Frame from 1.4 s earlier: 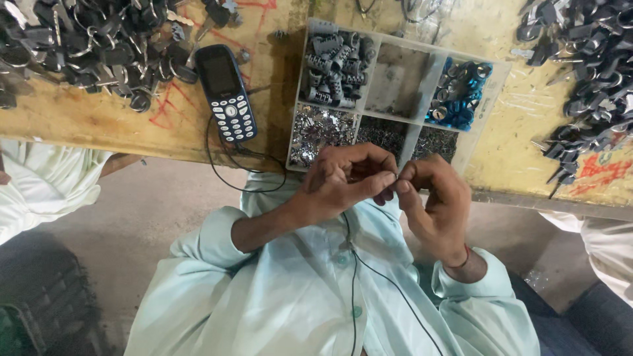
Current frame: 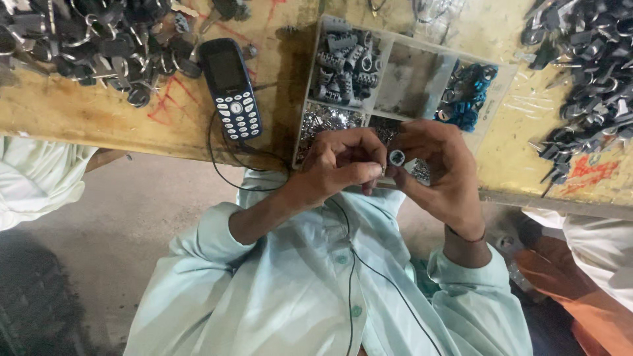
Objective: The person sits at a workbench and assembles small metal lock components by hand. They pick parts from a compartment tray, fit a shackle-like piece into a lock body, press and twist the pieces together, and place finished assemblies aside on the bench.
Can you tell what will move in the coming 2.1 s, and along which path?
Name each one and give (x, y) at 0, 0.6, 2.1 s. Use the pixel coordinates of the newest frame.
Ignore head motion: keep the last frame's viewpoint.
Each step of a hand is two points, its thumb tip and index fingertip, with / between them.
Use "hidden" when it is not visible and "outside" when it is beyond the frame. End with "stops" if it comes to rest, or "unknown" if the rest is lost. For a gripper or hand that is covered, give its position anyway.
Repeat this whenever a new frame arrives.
small metal lock cylinder: (397, 157) (396, 169) (458, 176)
left hand: (377, 169)/(381, 166) (381, 177)/(373, 173) (383, 188)/(386, 173)
right hand: (394, 170)/(403, 142) (399, 167)/(395, 149) (416, 163)/(418, 155)

